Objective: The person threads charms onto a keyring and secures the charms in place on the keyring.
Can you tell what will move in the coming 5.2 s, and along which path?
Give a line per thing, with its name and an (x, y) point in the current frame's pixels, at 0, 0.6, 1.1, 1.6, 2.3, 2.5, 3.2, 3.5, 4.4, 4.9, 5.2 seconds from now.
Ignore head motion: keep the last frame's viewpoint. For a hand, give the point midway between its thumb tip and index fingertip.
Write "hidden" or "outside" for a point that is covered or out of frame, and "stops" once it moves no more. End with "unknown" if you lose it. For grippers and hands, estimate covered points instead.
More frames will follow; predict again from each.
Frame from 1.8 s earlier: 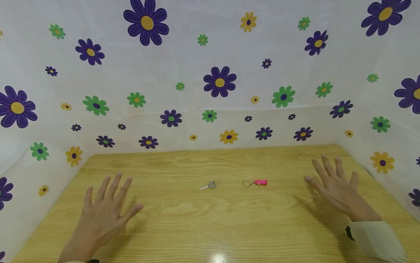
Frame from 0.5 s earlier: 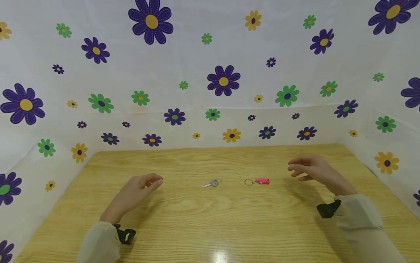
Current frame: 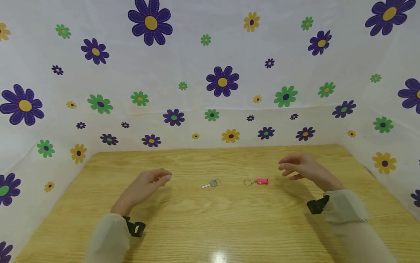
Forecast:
left hand: (174, 174) (183, 173) (190, 172) (195, 171) (201, 171) (204, 171) (209, 172) (212, 174) (215, 180) (213, 182) (212, 179)
right hand: (279, 163) (273, 163) (272, 163) (267, 166) (262, 168) (261, 169) (257, 174) (255, 178) stops

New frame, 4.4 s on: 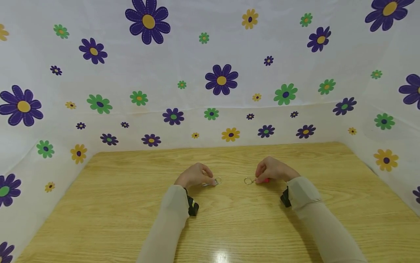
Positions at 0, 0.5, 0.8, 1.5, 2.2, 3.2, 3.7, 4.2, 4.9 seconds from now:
pink charm with keyring: (261, 180) (262, 180) (262, 179) (265, 178) (264, 179) (261, 179) (256, 179) (251, 180) (246, 180)
left hand: (216, 179) (213, 181) (212, 178) (213, 176) (215, 177) (215, 177) (218, 180) (221, 179) (225, 180)
right hand: (256, 178) (257, 179) (256, 177) (256, 173) (254, 177) (250, 176) (245, 175) (241, 177) (237, 177)

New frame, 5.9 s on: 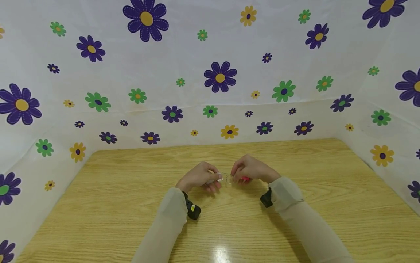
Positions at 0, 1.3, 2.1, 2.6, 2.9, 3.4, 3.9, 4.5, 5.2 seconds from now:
right hand: (234, 176) (231, 173) stops

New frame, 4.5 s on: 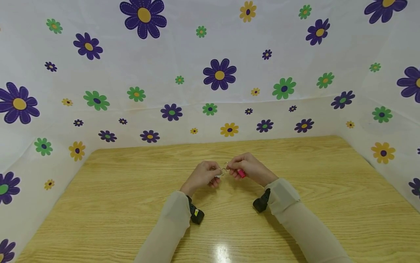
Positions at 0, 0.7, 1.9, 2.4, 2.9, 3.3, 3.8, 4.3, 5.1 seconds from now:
silver key with small ring: (217, 175) (216, 173) (217, 174) (217, 174) (216, 174) (216, 172) (216, 171) (215, 169) (214, 167)
pink charm with keyring: (240, 173) (240, 174) (239, 174) (238, 174) (240, 175) (242, 175) (243, 174) (245, 170) (241, 164)
left hand: (223, 172) (221, 170) (221, 172) (221, 172) (221, 171) (222, 169) (220, 168) (218, 167) (215, 165)
right hand: (228, 166) (229, 168) (229, 166) (229, 165) (230, 166) (231, 166) (232, 167) (237, 165) (242, 161)

